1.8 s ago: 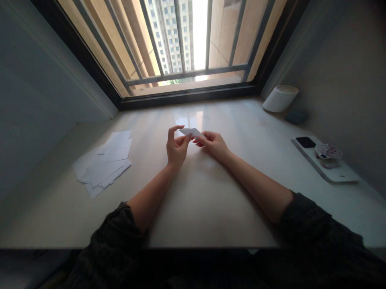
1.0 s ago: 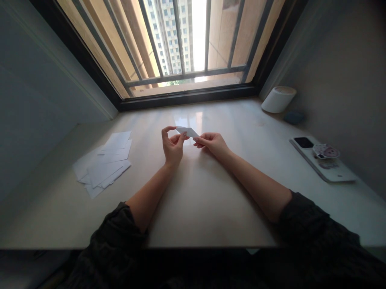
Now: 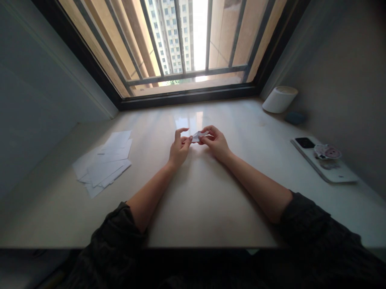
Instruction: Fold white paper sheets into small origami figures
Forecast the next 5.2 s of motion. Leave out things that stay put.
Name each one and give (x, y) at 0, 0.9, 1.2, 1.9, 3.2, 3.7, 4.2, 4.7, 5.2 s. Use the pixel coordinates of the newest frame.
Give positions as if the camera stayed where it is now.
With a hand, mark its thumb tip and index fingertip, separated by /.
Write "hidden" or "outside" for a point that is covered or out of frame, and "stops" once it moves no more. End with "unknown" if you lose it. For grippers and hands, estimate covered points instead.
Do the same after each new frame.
right hand: (198, 136)/(202, 134) (195, 141)/(194, 132) (196, 139)/(194, 133) (198, 135)/(198, 136) (198, 137)/(198, 136) (198, 136)/(198, 136) (198, 137)/(198, 134) stops

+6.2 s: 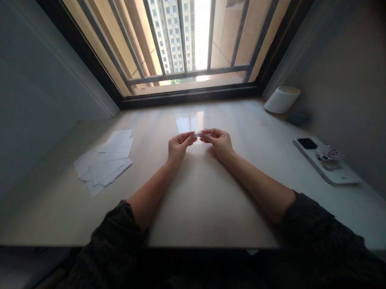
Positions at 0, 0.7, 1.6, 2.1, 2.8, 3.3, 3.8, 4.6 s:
left hand: (194, 135)/(194, 132) (198, 137)/(198, 140) (198, 138)/(198, 142) (199, 137)/(199, 140) (199, 139)/(199, 141) stops
right hand: (201, 134)/(203, 133) (200, 135)/(204, 134) (200, 136)/(208, 138) (203, 133)/(213, 135) (201, 134)/(204, 130) (202, 133)/(205, 127) stops

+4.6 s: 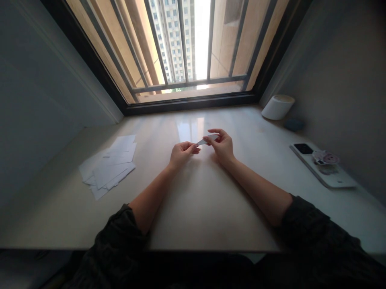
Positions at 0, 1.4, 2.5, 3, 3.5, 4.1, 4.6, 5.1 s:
small folded white paper figure: (207, 139) (190, 140) stops
right hand: (204, 137)/(209, 132) (198, 145)/(195, 141) (197, 146)/(199, 145) (199, 144)/(199, 144) (200, 143)/(199, 144) (200, 145)/(198, 146) (200, 146)/(198, 147) (199, 145)/(198, 142)

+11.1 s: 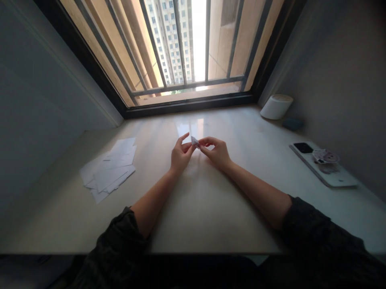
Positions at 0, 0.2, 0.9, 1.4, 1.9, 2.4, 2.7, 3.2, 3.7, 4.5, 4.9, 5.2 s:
left hand: (198, 146)/(191, 135) (198, 145)/(195, 143) (197, 145)/(195, 143) (197, 145)/(198, 142) (197, 144)/(197, 145) (199, 146)/(199, 149) (199, 146)/(198, 151) (194, 141)/(193, 149) (194, 142)/(195, 146) (191, 140)/(193, 143) (193, 140)/(194, 144) (192, 141)/(194, 147)
right hand: (198, 146)/(198, 144) (198, 145)/(200, 144) (198, 145)/(199, 144) (199, 143)/(199, 144) (199, 142)/(199, 145) (199, 143)/(201, 147) (199, 143)/(200, 147) (194, 149)/(196, 153) (193, 149)/(196, 155) (195, 152)/(197, 144) (194, 153)/(195, 145) (196, 149)/(196, 145)

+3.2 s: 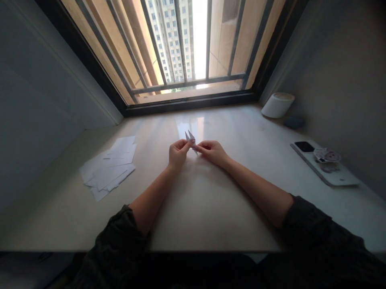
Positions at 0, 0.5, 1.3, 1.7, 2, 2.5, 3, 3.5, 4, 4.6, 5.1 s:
right hand: (194, 147)/(196, 152) (194, 148)/(196, 154) (195, 151)/(197, 142) (195, 152)/(195, 143) (196, 148)/(197, 144) (196, 146)/(196, 146) (196, 146)/(198, 146) (197, 143)/(199, 142) (197, 144)/(198, 143) (194, 151)/(194, 146) (194, 152)/(193, 152)

